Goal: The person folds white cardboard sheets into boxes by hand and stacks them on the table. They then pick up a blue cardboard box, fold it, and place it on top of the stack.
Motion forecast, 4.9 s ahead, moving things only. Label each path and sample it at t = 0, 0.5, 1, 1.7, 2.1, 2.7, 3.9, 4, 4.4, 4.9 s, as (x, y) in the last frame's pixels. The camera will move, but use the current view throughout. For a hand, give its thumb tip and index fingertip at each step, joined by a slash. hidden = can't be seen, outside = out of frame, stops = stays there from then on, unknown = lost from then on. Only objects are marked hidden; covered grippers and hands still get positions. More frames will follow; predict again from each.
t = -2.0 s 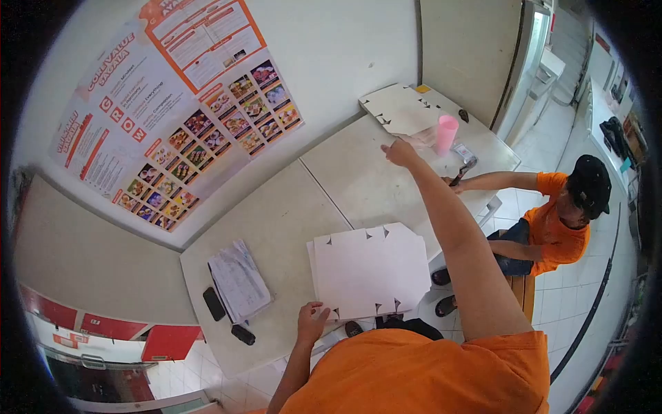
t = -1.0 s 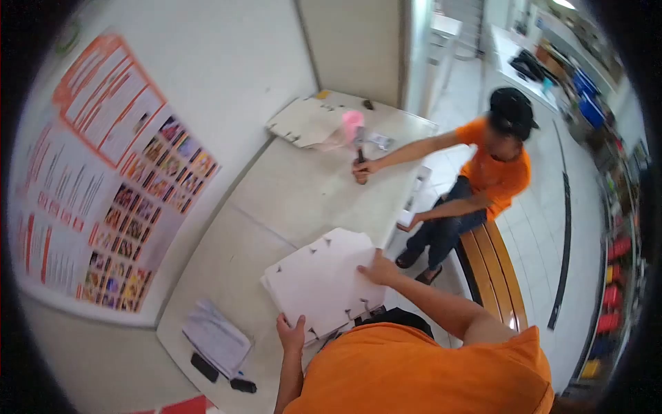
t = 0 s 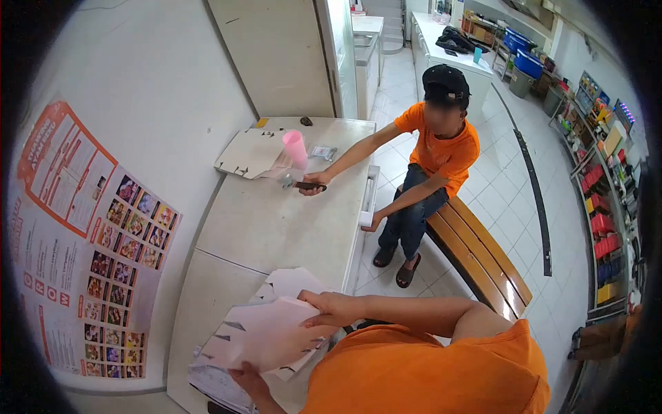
white and blue cardboard box blanks: (267, 333) (272, 340) (272, 341) (273, 332) (282, 337) (277, 330) (266, 346) (265, 346) (277, 334) (295, 339)
left hand: (244, 359)/(230, 351) (252, 368)/(242, 363) (247, 374)/(244, 370) (259, 365)/(256, 364) (271, 367)/(264, 364) (265, 356)/(256, 352) (261, 362)/(246, 353) (264, 363)/(249, 351) (261, 366)/(228, 339) (254, 352)/(243, 343)
right hand: (307, 323)/(302, 308) (305, 314)/(291, 293) (299, 312)/(296, 305) (296, 303)/(293, 297) (306, 303)/(300, 297) (308, 298)/(294, 286) (269, 345)/(255, 330) (266, 344)/(249, 333) (265, 341)/(263, 333) (267, 330)/(259, 321)

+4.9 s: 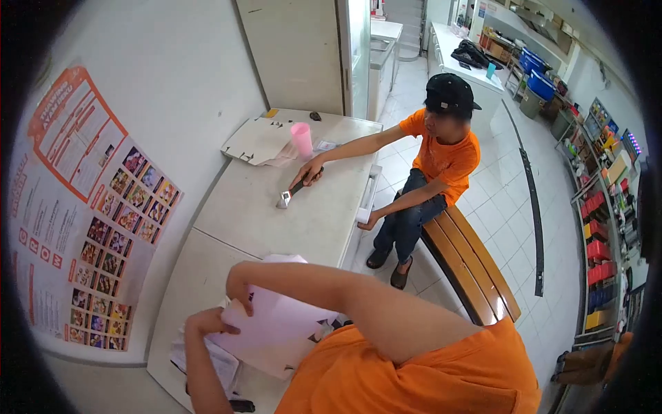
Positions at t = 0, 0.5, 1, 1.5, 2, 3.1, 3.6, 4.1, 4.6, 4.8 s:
white and blue cardboard box blanks: (281, 324) (289, 319) (293, 299) (275, 317) (240, 287) (286, 326) (288, 328) (246, 322) (279, 316) (279, 320)
left hand: (239, 332)/(230, 323) (255, 326)/(250, 322) (283, 326)/(250, 317) (202, 346)/(238, 335) (232, 314)/(224, 308) (281, 314)/(265, 303) (282, 313)/(263, 299) (221, 317)/(212, 312) (258, 327)/(255, 328) (244, 316)/(214, 308)
right hand: (255, 311)/(248, 302) (263, 312)/(262, 310) (279, 330)/(253, 309) (252, 307)/(248, 300) (251, 246)/(256, 241) (279, 302)/(275, 297) (282, 314)/(259, 287) (276, 299)/(269, 282) (273, 285)/(266, 273) (268, 289)/(265, 275)

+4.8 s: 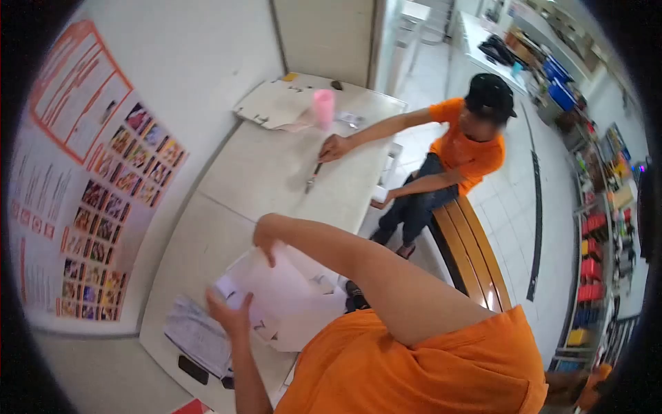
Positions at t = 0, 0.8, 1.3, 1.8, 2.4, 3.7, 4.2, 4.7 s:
white and blue cardboard box blanks: (286, 298) (285, 302) (282, 297) (263, 283) (265, 296) (289, 296) (287, 292) (278, 290)
left hand: (248, 293)/(217, 283) (279, 288)/(249, 276) (253, 297)/(242, 278) (296, 308)/(275, 288) (302, 308)/(277, 286) (265, 251)/(251, 243) (265, 246)/(251, 238) (255, 344)/(263, 347)
right hand: (276, 265)/(273, 248) (277, 283)/(264, 263) (270, 274)/(266, 261) (249, 248)/(243, 236) (281, 291)/(276, 277) (295, 317)/(282, 297) (290, 312)/(283, 298) (247, 295)/(245, 286)

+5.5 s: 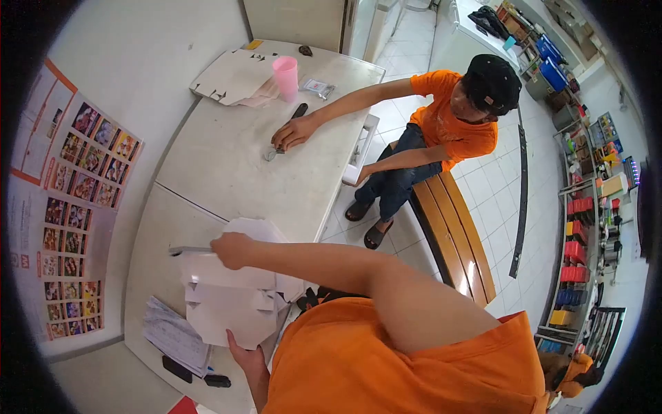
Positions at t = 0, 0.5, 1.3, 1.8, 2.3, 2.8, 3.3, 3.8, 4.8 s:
white and blue cardboard box blanks: (230, 295) (241, 293) (229, 285) (223, 290) (193, 296) (209, 270) (220, 288) (231, 286) (282, 267)
left hand: (226, 329)/(233, 318) (222, 326)/(221, 318) (229, 309)/(230, 288) (243, 320)/(226, 292) (227, 314)/(216, 283) (204, 358)/(190, 331) (229, 351)/(193, 316) (224, 327)/(198, 307) (244, 297)/(229, 276)
right hand: (228, 255)/(224, 250) (262, 267)/(261, 248) (249, 312)/(241, 265) (271, 330)/(226, 286) (236, 322)/(230, 292) (242, 232)/(237, 178) (243, 241)/(244, 222) (297, 342)/(243, 241) (275, 238)/(243, 257)

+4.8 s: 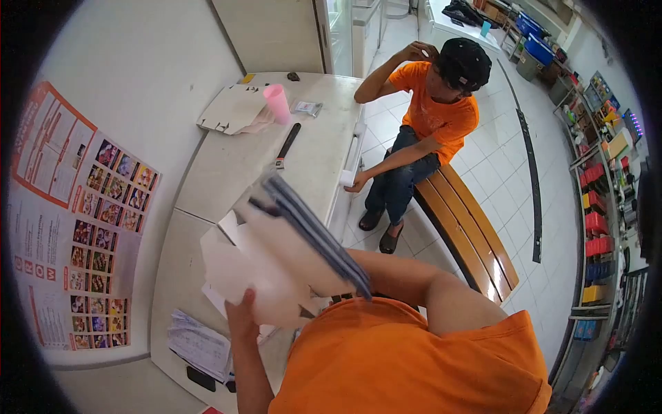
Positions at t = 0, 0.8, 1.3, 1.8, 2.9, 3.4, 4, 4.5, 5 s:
white and blue cardboard box blanks: (284, 259) (234, 261) (236, 280) (223, 293) (148, 272) (166, 264) stops
white and blue cardboard box blanks: (267, 245) (267, 245) (267, 245) (267, 245) (267, 245) (257, 284) (255, 291) (245, 293) (241, 302)
left hand: (252, 286)/(240, 273) (211, 314)/(225, 293) (241, 325)/(242, 309) (249, 306)/(221, 313) (172, 280)/(162, 293) (232, 307)/(227, 315) (247, 318)/(239, 323) (233, 317)/(237, 321) (230, 328)/(223, 319)
right hand: (269, 224)/(248, 248) (273, 225)/(269, 224) (275, 266)/(273, 249) (268, 285)/(256, 252) (251, 251)/(249, 240) (292, 256)/(295, 240) (289, 253)/(293, 241) (266, 265)/(260, 252) (280, 274)/(276, 268)

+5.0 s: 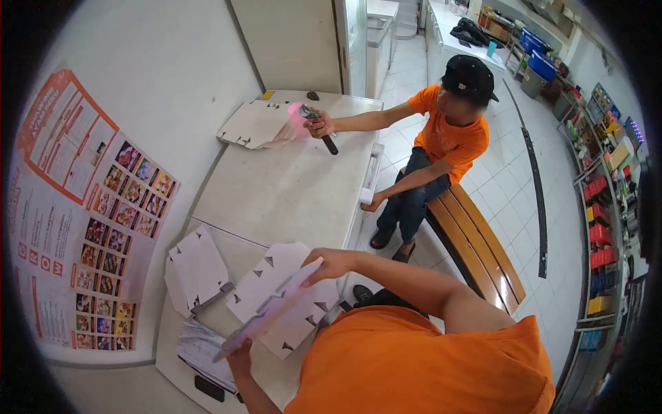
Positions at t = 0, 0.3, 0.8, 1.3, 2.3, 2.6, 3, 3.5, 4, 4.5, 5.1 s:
white and blue cardboard box blanks: (271, 308) (274, 301) (274, 314) (292, 307) (296, 308) (305, 300) (302, 304) (257, 286) (246, 313) (288, 316) (291, 326)
left hand: (249, 337)/(241, 328) (257, 334)/(252, 329) (250, 342)/(245, 337) (262, 309)/(256, 305) (254, 309)/(263, 309) (266, 297)/(264, 301) (263, 296)/(262, 304) (224, 339)/(246, 314) (227, 306)/(218, 293) (283, 302)/(277, 293) (270, 293)/(272, 293)
right hand: (307, 282)/(302, 277) (309, 276)/(298, 261) (267, 311)/(246, 299) (268, 295)/(263, 289) (246, 295)/(252, 289) (264, 292)/(270, 288) (258, 294)/(263, 284) (244, 243)/(254, 238) (250, 263)/(250, 211) (302, 292)/(299, 287) (299, 315)/(291, 288)

